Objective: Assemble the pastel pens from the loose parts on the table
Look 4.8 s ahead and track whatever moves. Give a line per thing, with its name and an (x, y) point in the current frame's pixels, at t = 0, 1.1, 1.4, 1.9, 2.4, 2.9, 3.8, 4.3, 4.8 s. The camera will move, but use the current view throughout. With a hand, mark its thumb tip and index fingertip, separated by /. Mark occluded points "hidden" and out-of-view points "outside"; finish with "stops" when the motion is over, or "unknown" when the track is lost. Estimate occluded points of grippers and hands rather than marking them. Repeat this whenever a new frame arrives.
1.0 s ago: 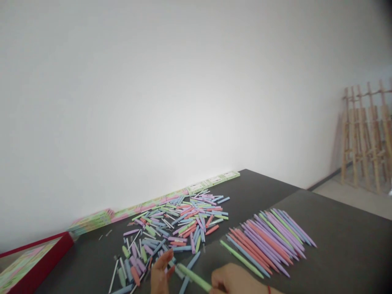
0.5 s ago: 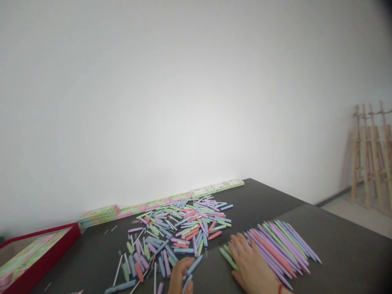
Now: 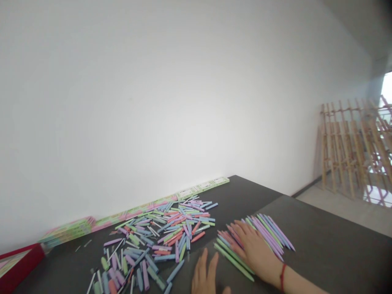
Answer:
bunch of assembled pastel pens: (258, 242) (271, 230) (270, 237) (266, 235) (251, 227) stops
pile of loose pastel pen parts: (158, 238) (158, 238) (158, 238) (158, 238) (158, 238) (160, 242) (164, 253) (166, 252) (170, 248)
left hand: (229, 286)/(220, 253) (279, 249)/(257, 223) (263, 274)/(258, 244) unknown
right hand: (235, 242)/(231, 225) (264, 226)/(262, 212) (263, 228)/(259, 211) (260, 231)/(258, 212) (226, 219)/(224, 210) (195, 206)/(195, 202) (176, 246)/(169, 234) (185, 250)/(179, 256) (192, 245)/(184, 238)

